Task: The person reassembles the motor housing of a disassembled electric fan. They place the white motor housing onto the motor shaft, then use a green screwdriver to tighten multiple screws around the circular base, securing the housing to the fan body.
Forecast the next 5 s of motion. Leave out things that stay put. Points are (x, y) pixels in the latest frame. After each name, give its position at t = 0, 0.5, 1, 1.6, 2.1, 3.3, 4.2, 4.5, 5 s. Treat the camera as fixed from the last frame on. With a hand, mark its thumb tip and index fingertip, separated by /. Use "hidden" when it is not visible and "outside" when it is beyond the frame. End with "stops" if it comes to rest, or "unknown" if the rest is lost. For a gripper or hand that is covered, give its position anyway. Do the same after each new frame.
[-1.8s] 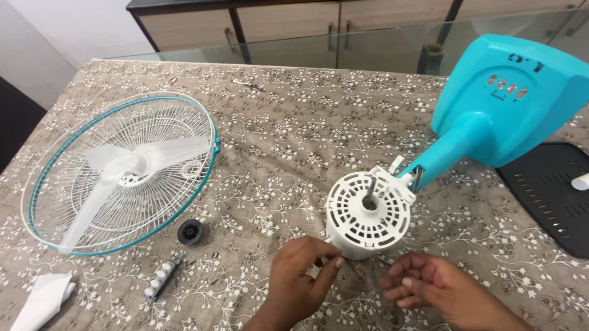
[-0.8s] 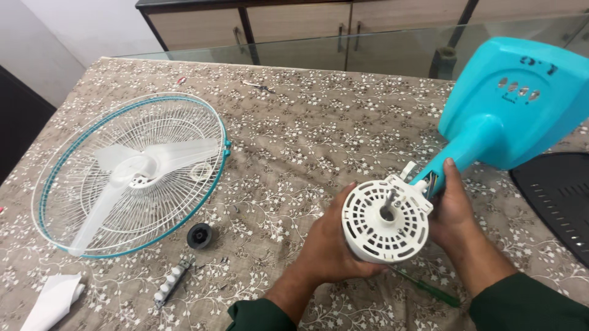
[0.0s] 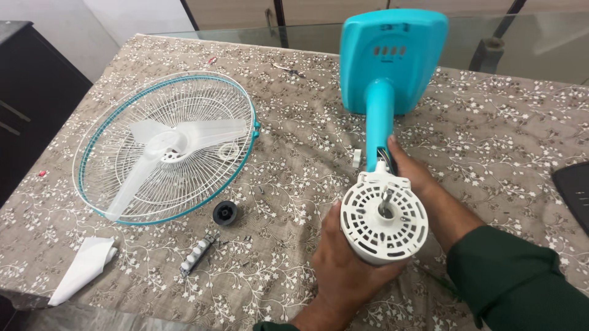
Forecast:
teal fan body with white motor housing: (379, 138) (392, 139) (394, 137) (394, 136) (394, 137) (384, 139) (379, 141) (377, 140) (382, 138)
green screwdriver: (440, 281) (440, 281) (469, 279) (517, 266) stops
left hand: (408, 255)/(339, 200) (370, 246)/(333, 196) (374, 211)/(371, 186) (393, 210)/(400, 203) (409, 216)/(410, 209) (441, 226)/(424, 215) (431, 208)/(412, 206) (427, 214)/(417, 208) (415, 222)/(434, 217)
right hand: (390, 136)/(368, 150) (444, 215)/(445, 219) (454, 282)/(462, 272) (388, 259)/(425, 184) (381, 281)/(423, 186) (403, 283)/(434, 183) (423, 286)/(439, 198) (408, 269)/(438, 193) (415, 275)/(436, 195)

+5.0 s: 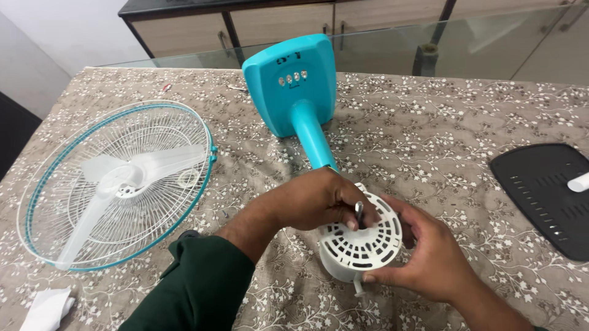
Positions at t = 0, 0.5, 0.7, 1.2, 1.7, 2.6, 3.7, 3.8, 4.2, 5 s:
left hand: (358, 228)/(374, 221) (363, 229)/(368, 221) (367, 226)/(370, 219) (369, 227)/(369, 219) (370, 225)/(369, 219) (369, 222)/(367, 223) (381, 214)/(381, 217) (384, 213)/(384, 216) (386, 216)/(383, 218) (385, 218)/(382, 223)
right hand: (366, 279)/(379, 197) (361, 279)/(380, 202) (358, 275)/(381, 203) (360, 277)/(384, 203) (359, 278)/(385, 208) (402, 232)/(403, 226) (471, 226)/(452, 234) (481, 225)/(444, 243) (350, 270)/(375, 207) (415, 269)/(433, 243)

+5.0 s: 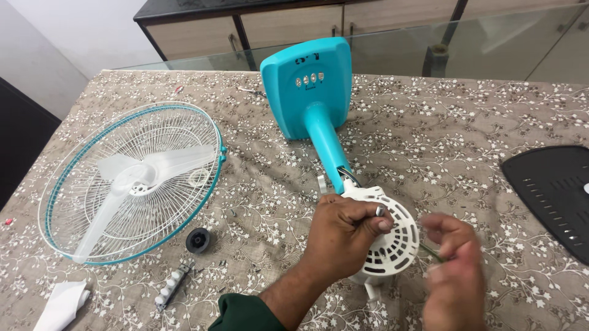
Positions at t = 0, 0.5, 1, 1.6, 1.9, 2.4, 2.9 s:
right hand: (423, 273)/(443, 247) (431, 228)/(420, 212) (398, 247)/(395, 237) (386, 248)/(381, 238) (377, 252)/(380, 238) (393, 245)/(387, 236) (406, 260)/(391, 246)

